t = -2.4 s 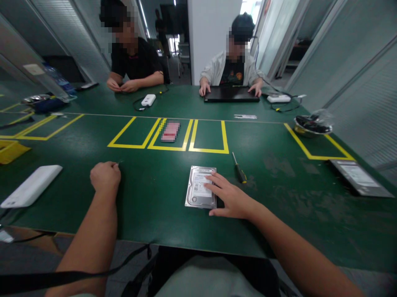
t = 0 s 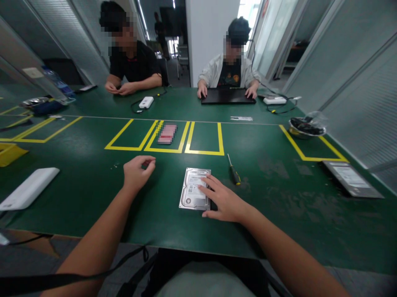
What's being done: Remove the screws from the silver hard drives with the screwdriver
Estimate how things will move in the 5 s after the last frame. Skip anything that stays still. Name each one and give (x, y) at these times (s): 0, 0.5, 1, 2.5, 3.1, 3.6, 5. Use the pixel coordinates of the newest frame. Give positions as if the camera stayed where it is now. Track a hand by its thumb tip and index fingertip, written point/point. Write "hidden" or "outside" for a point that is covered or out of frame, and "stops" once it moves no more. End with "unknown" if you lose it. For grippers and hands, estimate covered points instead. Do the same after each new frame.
black and yellow screwdriver: (234, 173) (234, 173) (234, 173) (234, 173) (234, 173) (234, 173) (238, 150)
tiny metal screw: (154, 159) (195, 172) (210, 170) (210, 171) (210, 171) hidden hidden
left hand: (154, 162)/(155, 160) (195, 174)/(194, 175) (206, 170)/(210, 170) (209, 172)/(212, 171) (210, 174)/(211, 170) (205, 173)/(208, 164) (200, 179)/(205, 176)
right hand: (205, 217)/(199, 187) (205, 217)/(199, 188) (206, 216)/(199, 188) (206, 216)/(199, 187) (206, 217)/(199, 187) (206, 214)/(202, 188) (239, 145)/(242, 139)

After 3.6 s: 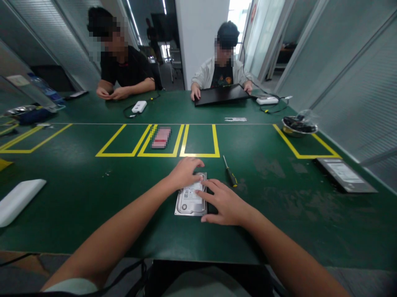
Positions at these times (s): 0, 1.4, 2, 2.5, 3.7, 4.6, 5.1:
black and yellow screwdriver: (230, 174) (231, 152) (211, 153) (211, 154) (208, 156) stops
left hand: (201, 177)/(203, 167) (195, 184)/(200, 179) stops
right hand: (203, 220)/(197, 192) (232, 147)/(235, 140) (210, 150)/(211, 141) (209, 151)/(210, 143) (206, 155)/(206, 146) (202, 159)/(204, 153) (208, 154)/(203, 147)

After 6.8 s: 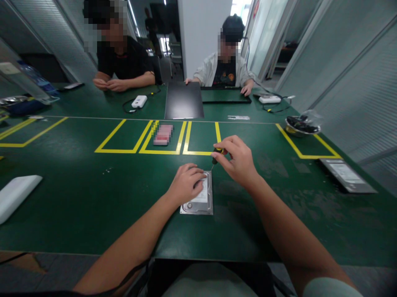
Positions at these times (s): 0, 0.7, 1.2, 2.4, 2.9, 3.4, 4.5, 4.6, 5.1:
left hand: (201, 182)/(207, 177) (201, 182)/(207, 177) (201, 182)/(207, 177) (207, 172)/(210, 169) stops

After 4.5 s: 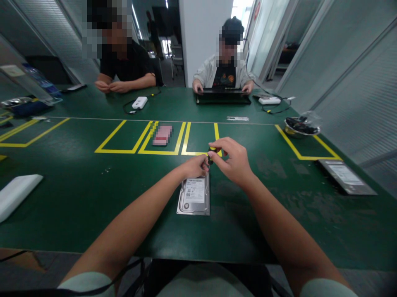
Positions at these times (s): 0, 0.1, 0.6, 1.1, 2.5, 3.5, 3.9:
black and yellow screwdriver: (211, 157) (211, 157) (210, 158) (211, 158) (210, 158) (227, 155) (238, 172)
left hand: (204, 174)/(208, 167) (204, 174)/(208, 167) (204, 173)/(208, 168) (204, 173)/(207, 168) (175, 166)/(174, 166) (193, 194)/(190, 165) (194, 194)/(189, 165)
right hand: (212, 152)/(209, 148) (211, 152)/(211, 149) (212, 152)/(212, 151) (209, 152)/(216, 152) (207, 154)/(212, 151) (222, 152)/(230, 148) (237, 177)/(242, 178)

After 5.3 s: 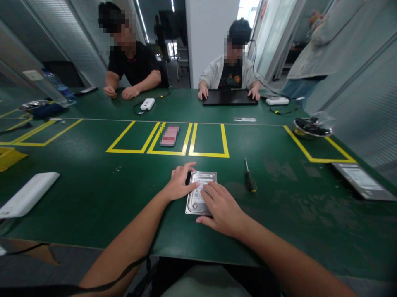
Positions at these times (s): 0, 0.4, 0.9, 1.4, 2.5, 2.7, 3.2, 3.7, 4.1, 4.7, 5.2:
tiny metal screw: hidden hidden hidden hidden hidden hidden (180, 176) (191, 178) (192, 184) (194, 186) (194, 186)
left hand: (199, 183)/(196, 164) (198, 182)/(196, 164) (196, 179)/(195, 163) (130, 170)/(128, 169) (116, 172)/(113, 174) (121, 167)/(118, 168) (182, 175)/(180, 174) (191, 179)/(190, 177) (191, 186)/(192, 185) (194, 186)/(195, 187) (194, 187)/(196, 188)
right hand: (198, 221)/(200, 193) (200, 217)/(200, 190) (200, 214)/(201, 190) (201, 214)/(201, 190) (201, 214)/(201, 190) (201, 214)/(198, 190) (201, 216)/(198, 191) (206, 213)/(202, 189) stops

